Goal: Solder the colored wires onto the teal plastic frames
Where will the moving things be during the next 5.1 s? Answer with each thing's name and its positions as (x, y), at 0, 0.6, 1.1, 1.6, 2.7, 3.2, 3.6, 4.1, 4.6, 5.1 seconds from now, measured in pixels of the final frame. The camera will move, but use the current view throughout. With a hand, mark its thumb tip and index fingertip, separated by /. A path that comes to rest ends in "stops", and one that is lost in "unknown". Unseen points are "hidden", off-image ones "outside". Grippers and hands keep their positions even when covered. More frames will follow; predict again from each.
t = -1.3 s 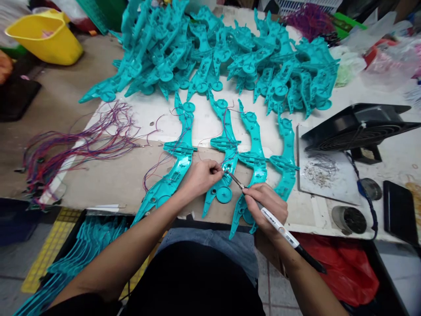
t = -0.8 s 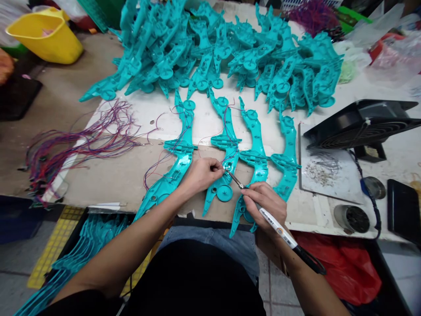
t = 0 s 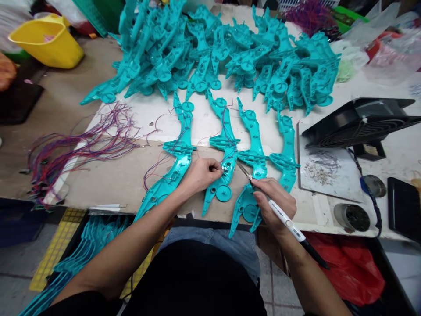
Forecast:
white soldering iron: (282, 215) (277, 196) (280, 195) (279, 194) hidden hidden (244, 165) (245, 173) (244, 173) hidden
teal plastic frame: (224, 143) (224, 143) (224, 143) (227, 145) (177, 142) stops
red and blue wire pair: hidden hidden hidden hidden hidden hidden (50, 111) outside hidden hidden
left hand: (220, 172)/(221, 174) (222, 172)/(222, 171) (205, 141)/(206, 141) (237, 175)/(227, 154) (133, 149)/(122, 132) (53, 131)/(52, 132) (17, 102)/(16, 107) unknown
right hand: (254, 191)/(251, 181) (258, 177)/(258, 165) (261, 178)/(262, 165) (264, 178)/(264, 166) unknown

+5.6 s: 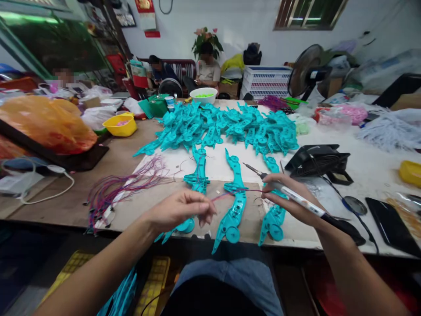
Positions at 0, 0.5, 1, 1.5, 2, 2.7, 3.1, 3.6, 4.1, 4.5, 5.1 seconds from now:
white soldering iron: (296, 197) (251, 183) (257, 205) (253, 211) (283, 248) (279, 256) (276, 232) (249, 203) (250, 202) (253, 205) (250, 217)
red and blue wire pair: (234, 190) (230, 182) (231, 182) (234, 184) stops
left hand: (212, 204)/(214, 212) (230, 202)/(230, 207) (233, 206)/(232, 205) (234, 205)/(231, 209) (229, 213)/(227, 215) (229, 213)/(226, 215) (229, 213)/(226, 216) (228, 213)/(227, 215) (227, 213)/(227, 216) (228, 213)/(227, 216) (229, 208)/(230, 207)
right hand: (265, 191)/(264, 180) (245, 180)/(237, 172) (239, 197)/(238, 188) (237, 202)/(235, 193) (255, 229)/(250, 226) (252, 235)/(246, 228) (253, 215)/(250, 206) (234, 197)/(229, 186) (233, 197)/(230, 187) (236, 199)/(233, 188) (236, 203)/(231, 195)

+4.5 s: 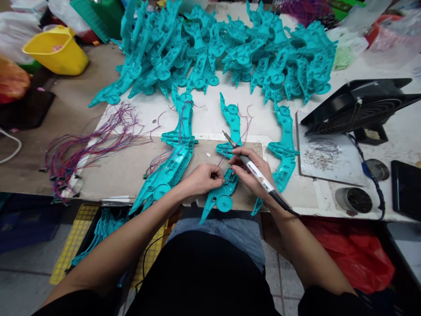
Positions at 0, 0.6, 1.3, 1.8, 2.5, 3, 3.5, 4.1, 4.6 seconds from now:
white soldering iron: (258, 175) (250, 190) (292, 227) (288, 228) (295, 230) (302, 217) (288, 191) (269, 155) (243, 142)
teal plastic frame: (231, 151) (231, 151) (231, 151) (231, 151) (231, 151) (231, 151) (233, 153) (230, 157) (224, 158)
left hand: (223, 181)/(222, 183) (225, 175)/(226, 173) (230, 174)/(229, 177) (229, 175)/(229, 178) (228, 175)/(229, 178) (230, 177)/(230, 180) (237, 180)/(223, 156) (227, 195)/(226, 164) (221, 198)/(221, 168)
right hand: (234, 165)/(231, 151) (234, 170)/(228, 161) (260, 198)/(257, 192) (257, 199)/(253, 195) (263, 199)/(258, 194) (275, 188)/(272, 180) (271, 171)/(278, 157) (261, 147)/(255, 134) (243, 137)/(232, 125)

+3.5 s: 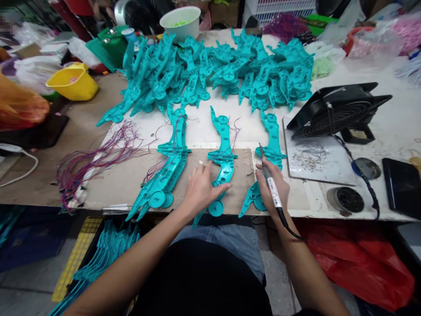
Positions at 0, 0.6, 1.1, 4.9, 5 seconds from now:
white soldering iron: (273, 190) (255, 158) (231, 148) (239, 174) (238, 176)
teal plastic frame: (222, 158) (219, 162) (215, 164) (168, 140) (168, 140)
red and blue wire pair: (224, 151) (220, 153) (215, 156) hidden hidden
left hand: (226, 183)/(213, 162) (216, 199)/(214, 169) (211, 201)/(210, 173) unknown
right hand: (256, 173)/(261, 159) (247, 151)/(240, 140) (231, 143)/(220, 133) (225, 163)/(231, 154) (224, 163)/(230, 154)

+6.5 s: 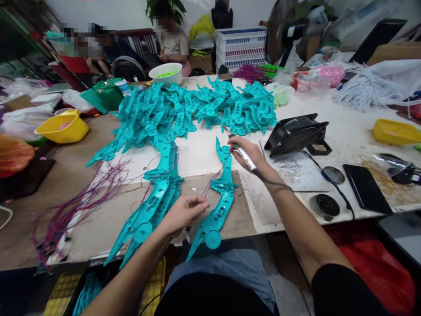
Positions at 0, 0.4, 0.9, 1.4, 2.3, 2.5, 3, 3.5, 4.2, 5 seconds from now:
white soldering iron: (245, 158) (282, 190) (309, 194) (305, 191) (285, 246) (287, 249) (290, 239) (259, 217) (256, 231) (282, 261)
red and blue wire pair: (216, 176) (220, 178) (227, 175) (226, 173) (225, 172) (225, 172) (225, 172) (225, 173) (220, 173) (218, 173)
left hand: (211, 204)/(205, 209) (222, 206)/(218, 211) (232, 199)/(227, 203) (230, 198)/(227, 201) (233, 200)/(233, 201) (234, 200)/(233, 201) (233, 200)/(232, 201) (233, 199)/(233, 201) (230, 208)/(231, 211) (227, 208)/(228, 210)
right hand: (233, 153)/(227, 146) (265, 172)/(263, 164) (290, 173)/(286, 173) (288, 172)/(284, 171) (258, 222)/(252, 216) (258, 222)/(252, 216) (264, 214)/(262, 203) (243, 200)/(242, 189) (239, 212)/(236, 201) (251, 233)/(246, 230)

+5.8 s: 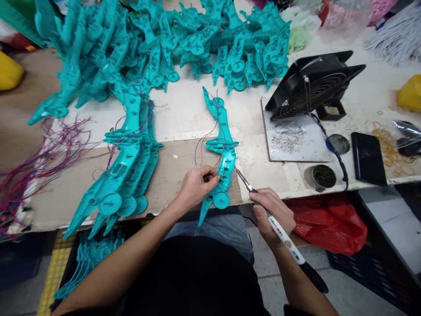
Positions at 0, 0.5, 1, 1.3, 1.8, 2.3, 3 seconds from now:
white soldering iron: (283, 235) (267, 225) (247, 222) (237, 219) (258, 210) (265, 206) (196, 182)
teal plastic frame: (222, 147) (222, 147) (222, 147) (219, 145) (219, 143) (207, 137) hidden
red and blue wire pair: (208, 136) (208, 135) (207, 136) (201, 126) (204, 142) hidden hidden
left hand: (217, 178)/(218, 179) (217, 178)/(218, 180) (201, 161)/(195, 159) (192, 151)/(193, 154) (215, 181)/(202, 161) (198, 180)/(193, 153) unknown
right hand: (254, 205)/(248, 195) (246, 197)/(246, 185) (231, 196)/(230, 183) (223, 195)/(221, 182) (242, 183)/(246, 170) (247, 177)/(256, 163) (172, 166)/(186, 147)

